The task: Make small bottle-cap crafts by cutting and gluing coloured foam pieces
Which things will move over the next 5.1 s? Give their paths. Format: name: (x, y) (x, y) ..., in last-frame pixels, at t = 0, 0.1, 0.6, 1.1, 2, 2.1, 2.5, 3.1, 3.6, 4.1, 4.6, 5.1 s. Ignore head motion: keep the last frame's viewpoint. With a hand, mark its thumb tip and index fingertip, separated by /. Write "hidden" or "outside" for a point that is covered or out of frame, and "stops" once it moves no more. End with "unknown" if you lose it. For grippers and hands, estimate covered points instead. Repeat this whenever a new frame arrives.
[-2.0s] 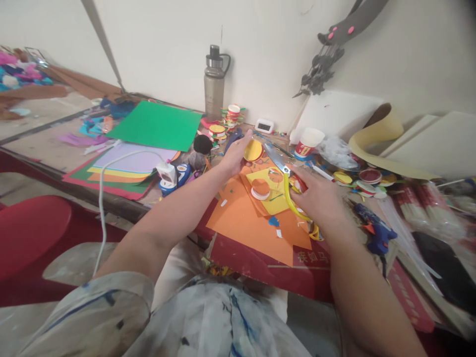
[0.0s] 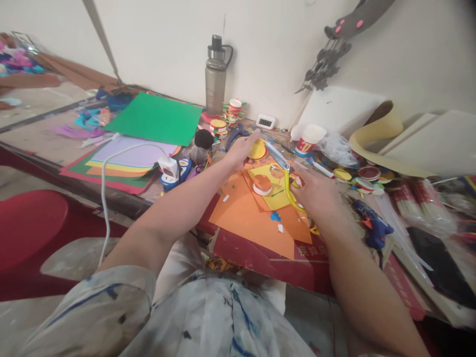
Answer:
scissors with yellow and red handles: (286, 171) (287, 171) (287, 170) (287, 170) (289, 170) (290, 169) (294, 171) (291, 179) (301, 186) stops
round cap covered in yellow foam: (257, 149) (257, 149) (256, 150) (256, 151) (254, 152) (255, 153) (258, 147) (257, 145) (256, 143) (259, 146) (268, 143) (282, 157)
white paper-cup base cap: (262, 185) (262, 185) (262, 185) (262, 185) (262, 185) (262, 185) (262, 185) (262, 185) (262, 185) (262, 185) (261, 189) (286, 164)
left hand: (263, 124)/(262, 146) (263, 126)/(262, 145) (262, 131)/(263, 147) (267, 130)/(264, 148) (262, 136)/(259, 148) (263, 135)/(261, 149) (261, 130)/(264, 141) (276, 137)/(275, 136) (257, 122)/(262, 137) (259, 124)/(265, 141) (268, 125)/(275, 134) (282, 163)/(293, 150)
right hand: (294, 181)/(287, 166) (294, 181)/(287, 167) (293, 181)/(288, 166) (295, 182)/(291, 167) (297, 182)/(291, 167) (300, 182)/(292, 165) (296, 179)/(295, 171) (294, 187)/(297, 177) (259, 183)/(262, 166) (277, 171)/(274, 173) (256, 195)/(254, 183) (279, 172)/(289, 152)

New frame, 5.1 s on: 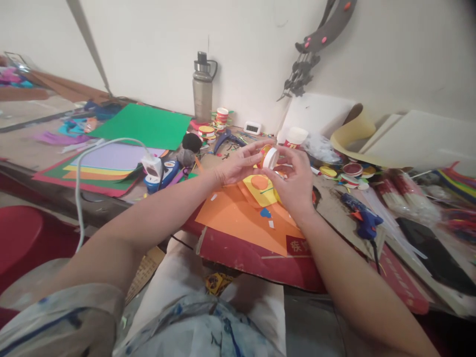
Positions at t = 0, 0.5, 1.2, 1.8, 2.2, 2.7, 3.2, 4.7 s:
white paper-cup base cap: (271, 159) (274, 161) (257, 153) (263, 157) (259, 152) (269, 156) (264, 155) (271, 167)
left hand: (265, 156)/(276, 146) (269, 158)/(279, 149) (257, 157)/(262, 147) (263, 158)/(262, 155) (258, 153)/(257, 149) (267, 158)/(268, 155) (264, 157)/(262, 155) (273, 154)/(275, 165)
right hand: (264, 167)/(273, 148) (266, 166)/(274, 147) (281, 156)/(277, 158) (267, 168)/(269, 172) (263, 170)/(264, 177) (266, 166)/(278, 159) (266, 169)/(277, 161) (279, 168)/(280, 160)

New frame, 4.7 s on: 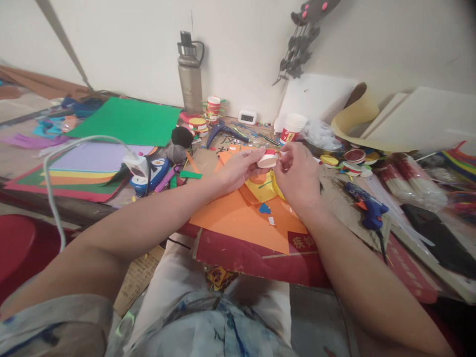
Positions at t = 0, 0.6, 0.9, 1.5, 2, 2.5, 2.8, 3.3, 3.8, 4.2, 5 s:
scissors with yellow and red handles: hidden hidden hidden (276, 171) (290, 144) (273, 157) (269, 161) stops
white paper-cup base cap: (268, 160) (268, 156) (266, 155) (252, 138) (241, 124) (233, 111) (235, 113) (239, 115) stops
left hand: (269, 146)/(272, 157) (252, 144)/(246, 162) (262, 133)/(261, 153) (245, 125)/(250, 132) (230, 117)/(241, 115) (225, 108)/(231, 98) (228, 112)/(233, 95) (237, 114)/(242, 98) (238, 113)/(240, 95) (236, 111)/(237, 92) (227, 107)/(228, 93)
right hand: (277, 160)/(278, 151) (277, 162)/(275, 163) (276, 162)/(272, 161) (285, 181)/(290, 177) (280, 166)/(283, 144) (262, 174)/(263, 170) (260, 175)/(260, 175) (261, 177)/(260, 177) (262, 179)/(262, 180) (262, 179)/(262, 180) (261, 171)/(273, 181)

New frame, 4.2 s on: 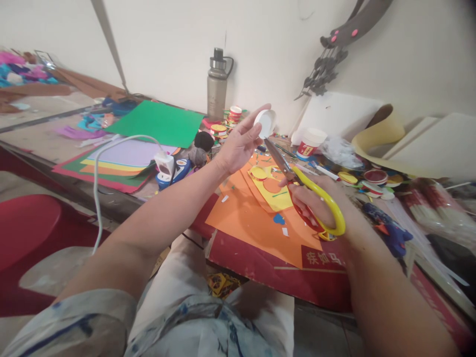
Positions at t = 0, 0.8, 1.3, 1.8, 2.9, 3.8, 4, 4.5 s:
left hand: (262, 121)/(264, 103) (253, 117)/(254, 104) (256, 118)/(257, 104) (257, 119)/(258, 105) (257, 116)/(264, 110) (258, 118)/(265, 112) (259, 119)/(265, 115) (259, 119)/(265, 120)
right hand: (282, 188)/(281, 188) (283, 180)/(292, 191) (283, 180)/(293, 192) (284, 181)/(286, 191) (282, 182)/(290, 195) (282, 178)/(289, 196) stops

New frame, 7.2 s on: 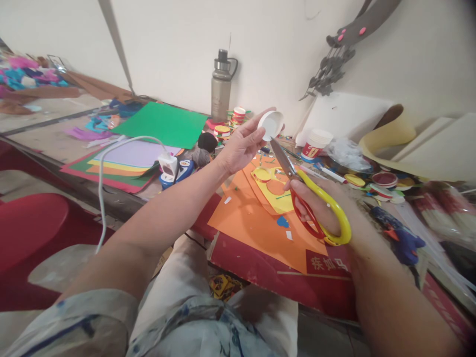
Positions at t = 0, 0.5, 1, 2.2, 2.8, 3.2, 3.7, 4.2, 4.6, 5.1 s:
scissors with yellow and red handles: (295, 176) (294, 176) (293, 176) (299, 173) (301, 173) (301, 172) (299, 171) (300, 172) (299, 171) (340, 159)
white paper-cup base cap: (270, 125) (270, 126) (270, 126) (268, 124) (271, 131) (271, 131) (270, 129) (271, 131) (265, 124) (286, 157)
left hand: (268, 125)/(267, 101) (268, 125)/(267, 101) (268, 127)/(274, 109) (269, 140)/(273, 110) (273, 146)/(269, 120) (272, 143)/(269, 120) (273, 138)/(268, 121) (274, 140)/(268, 121) (266, 124)/(264, 121) (284, 172)/(291, 147)
right hand: (287, 178)/(289, 194) (286, 179)/(289, 195) (282, 182)/(290, 196) (292, 181)/(299, 193) (294, 182)/(299, 189) (298, 183)/(299, 188) (295, 181)/(294, 182) (299, 184)/(296, 185) (297, 180)/(295, 182) (304, 164)/(323, 158)

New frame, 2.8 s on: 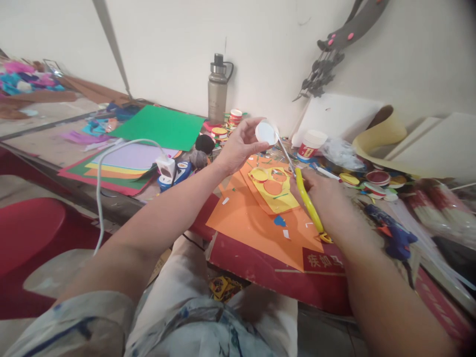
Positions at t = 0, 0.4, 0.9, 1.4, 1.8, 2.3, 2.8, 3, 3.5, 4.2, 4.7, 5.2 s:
scissors with yellow and red handles: (297, 173) (297, 172) (294, 171) (295, 172) (295, 171) (333, 159) (324, 162) (312, 164) (297, 169) stops
white paper-cup base cap: (266, 133) (266, 132) (265, 131) (266, 133) (260, 126) (281, 158) (282, 160) (274, 143) (263, 122) (263, 124) (262, 123) (259, 122)
left hand: (268, 147)/(265, 122) (268, 144)/(264, 122) (268, 139)/(263, 123) (269, 141)/(263, 123) (261, 126)/(259, 123) (279, 172)/(286, 148) (278, 175)/(286, 150) (273, 160)/(279, 130) (262, 132)/(267, 104) (264, 133)/(271, 107) (263, 134)/(265, 107) (261, 135)/(257, 110)
right hand: (290, 182)/(294, 188) (294, 183)/(295, 188) (291, 181)/(290, 182) (295, 184)/(292, 184) (292, 180)/(291, 182) (299, 164)/(317, 158) (294, 168)/(308, 161) (290, 177)/(297, 164) (285, 179)/(286, 182) (284, 181)/(285, 185) (282, 182)/(284, 183) (287, 180)/(287, 175)

